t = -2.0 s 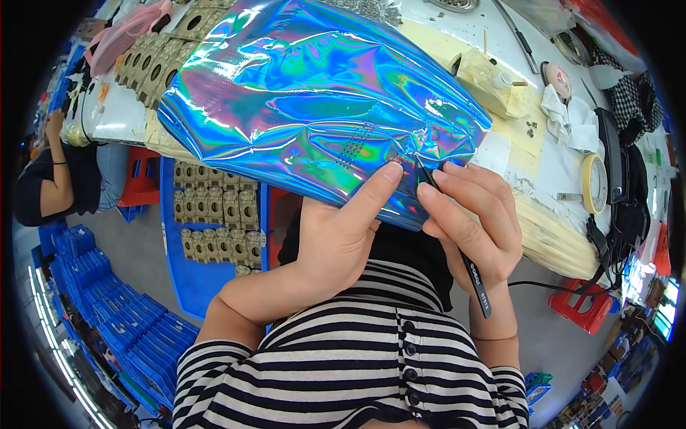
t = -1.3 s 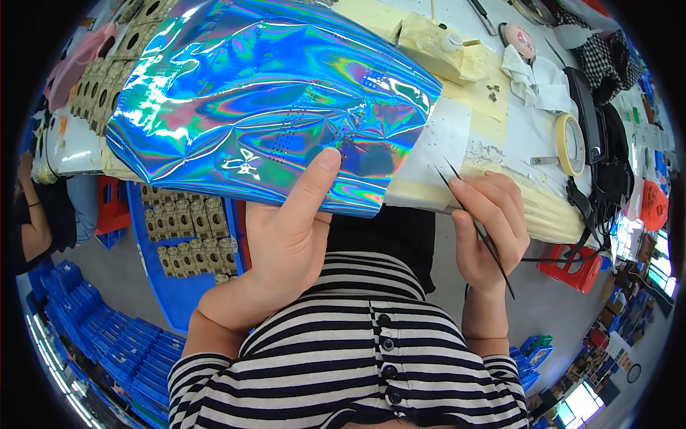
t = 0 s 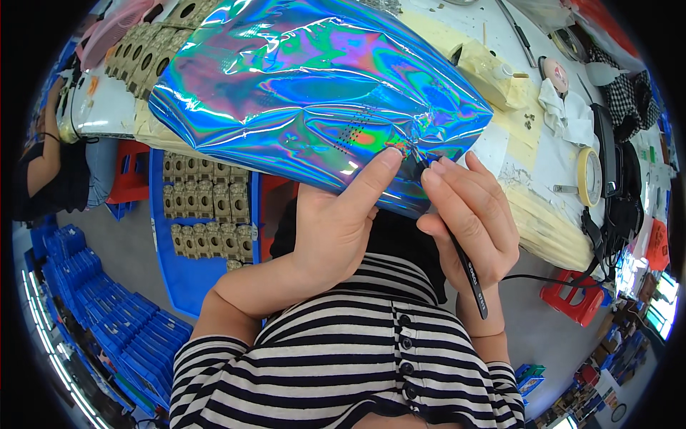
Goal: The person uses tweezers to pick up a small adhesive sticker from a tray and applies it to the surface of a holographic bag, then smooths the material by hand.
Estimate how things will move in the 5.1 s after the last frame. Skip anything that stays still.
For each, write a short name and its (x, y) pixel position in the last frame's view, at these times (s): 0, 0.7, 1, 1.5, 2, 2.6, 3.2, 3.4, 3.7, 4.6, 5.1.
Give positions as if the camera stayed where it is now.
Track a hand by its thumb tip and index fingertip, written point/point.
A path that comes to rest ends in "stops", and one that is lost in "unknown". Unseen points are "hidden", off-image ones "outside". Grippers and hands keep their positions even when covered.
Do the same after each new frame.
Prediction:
blue holographic bag: (319, 94) (319, 95) (321, 93) (321, 95) (321, 95) (321, 92) (306, 81) (299, 82) (280, 83) outside hidden
black tweezers: (454, 238) (456, 240) (458, 241) (457, 241) (457, 241) (526, 217) (560, 203) (551, 194) (546, 193) (544, 201) (544, 201)
left hand: (391, 154)/(382, 120) (393, 157)/(379, 116) (393, 157)/(379, 118) (395, 153)/(382, 117) (393, 153)/(380, 114) (395, 155)/(383, 119) (382, 164)/(370, 118) (368, 158)/(358, 114) (338, 161)/(329, 111) unknown
right hand: (410, 225)/(426, 173) (411, 228)/(428, 177) (409, 221)/(424, 174) (406, 223)/(424, 175) (406, 221)/(424, 176) (411, 232)/(431, 181) (560, 204)/(560, 199) (556, 203)/(557, 195) (551, 202)/(555, 195) unknown

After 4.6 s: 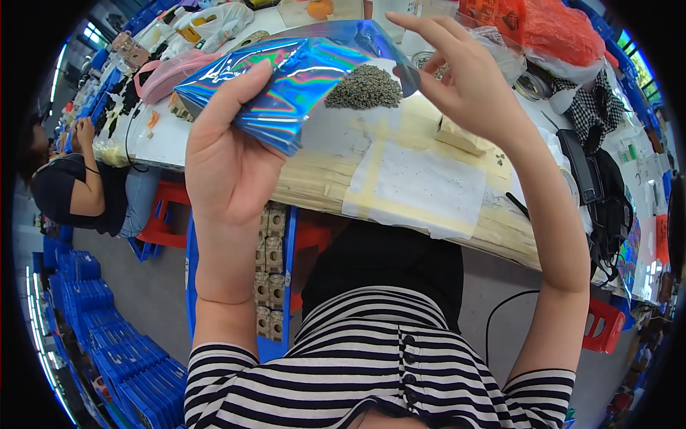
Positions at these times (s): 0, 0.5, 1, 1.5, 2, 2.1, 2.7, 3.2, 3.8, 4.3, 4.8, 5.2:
blue holographic bag: (289, 77) (247, 28) (192, 59) (291, 124) (294, 140) (296, 140) (307, 142) (305, 157) (299, 159) (297, 161) (287, 165) (282, 160)
slim metal craft knife: (484, 92) (484, 92) (484, 92) (484, 92) (484, 92) (484, 92) (484, 92) (484, 92) (485, 89) (486, 87) (454, 34) (262, 139)
left hand: (240, 80)/(260, 44) (152, 26)/outside (95, 88)/(133, 35) (255, 153)/(275, 132) (313, 178)/(310, 151) (319, 179)/(315, 151) (322, 191)/(316, 162) (313, 210)/(311, 182) (281, 198)/(291, 178) (283, 204)/(293, 186) (252, 215)/(257, 202) (235, 208)/(242, 201)
right hand: (400, 84)/(396, 20) (325, 7)/(328, 4) outside (341, 65)/(317, 57) (383, 53)/(365, 39) (384, 53)/(376, 41) (373, 91)/(371, 65) (362, 118)/(356, 89) (406, 66)/(407, 61) (494, 88)/(493, 78) (485, 44)/(484, 34) (325, 119)/(289, 111)

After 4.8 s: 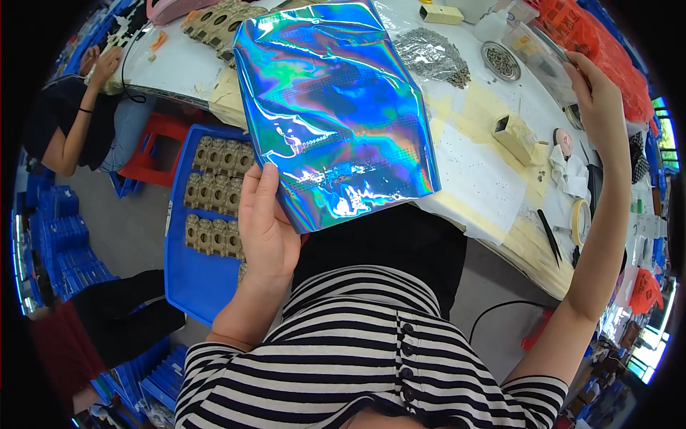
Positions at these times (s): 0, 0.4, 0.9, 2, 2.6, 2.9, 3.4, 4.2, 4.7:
blue holographic bag: (332, 113) (328, 105) (321, 117) (330, 134) (334, 153) (333, 153) (328, 123) (329, 151) (328, 155)
slim metal craft knife: (557, 50) (361, 73) (221, 113) (223, 120) (224, 116) (225, 114) (226, 110) (218, 135) (224, 137)
left hand: (274, 164)/(282, 150) (254, 152)/(263, 145) (255, 133)/(254, 131) (255, 121)/(253, 129) (255, 124)/(251, 133) (254, 123)/(251, 131) (258, 135)/(258, 137) stops
right hand: (573, 70)/(572, 60) (422, 77)/(380, 50) (292, 82)/(297, 75) (293, 96)/(302, 90) (296, 114)/(304, 106) (297, 113)/(306, 104) (299, 100)/(306, 93) (293, 112)/(301, 100) (306, 113)/(311, 95)

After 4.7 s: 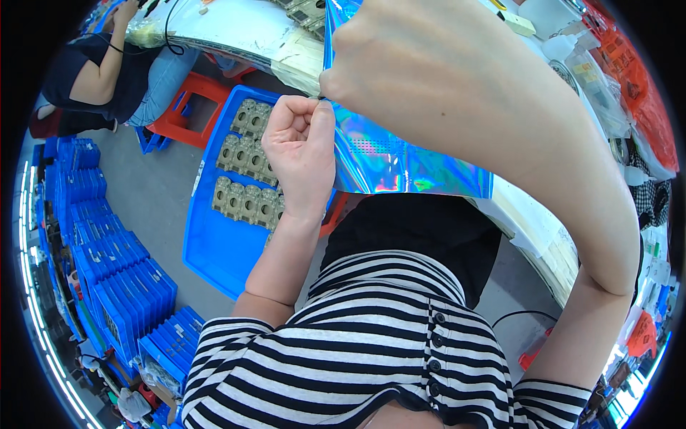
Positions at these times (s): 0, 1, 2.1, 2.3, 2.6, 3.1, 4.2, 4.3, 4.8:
blue holographic bag: (399, 139) (403, 134) (399, 123) (400, 117) (397, 117) (396, 114) (396, 105) stops
slim metal craft knife: (323, 97) (337, 98) (365, 100) (369, 100) (366, 101) (376, 101) (436, 98) (438, 98) (462, 101)
left hand: (324, 100)/(322, 110) (327, 102)/(325, 112) (327, 108)/(325, 117) (324, 108)/(324, 116) (326, 90)/(335, 105) (324, 92)/(328, 104) (316, 93)/(321, 105) (317, 93)/(321, 106) (306, 92)/(315, 104)
right hand: (409, 93)/(418, 76) (419, 97)/(431, 83) (444, 104)/(459, 92) (456, 115)/(472, 102) (441, 105)/(452, 96) (447, 110)/(458, 102) (466, 106)/(435, 91) (470, 106)/(435, 90) (490, 106)/(454, 93)

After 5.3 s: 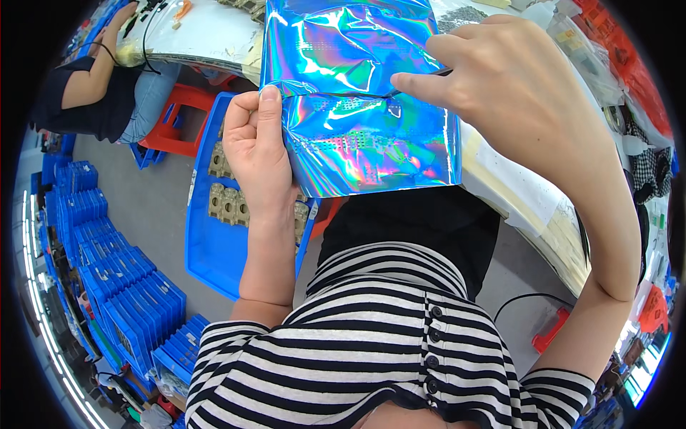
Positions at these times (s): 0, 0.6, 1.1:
blue holographic bag: (359, 93) (351, 94) (342, 94)
left hand: (267, 89)/(275, 99) (257, 97)/(266, 101) (241, 97)/(253, 100)

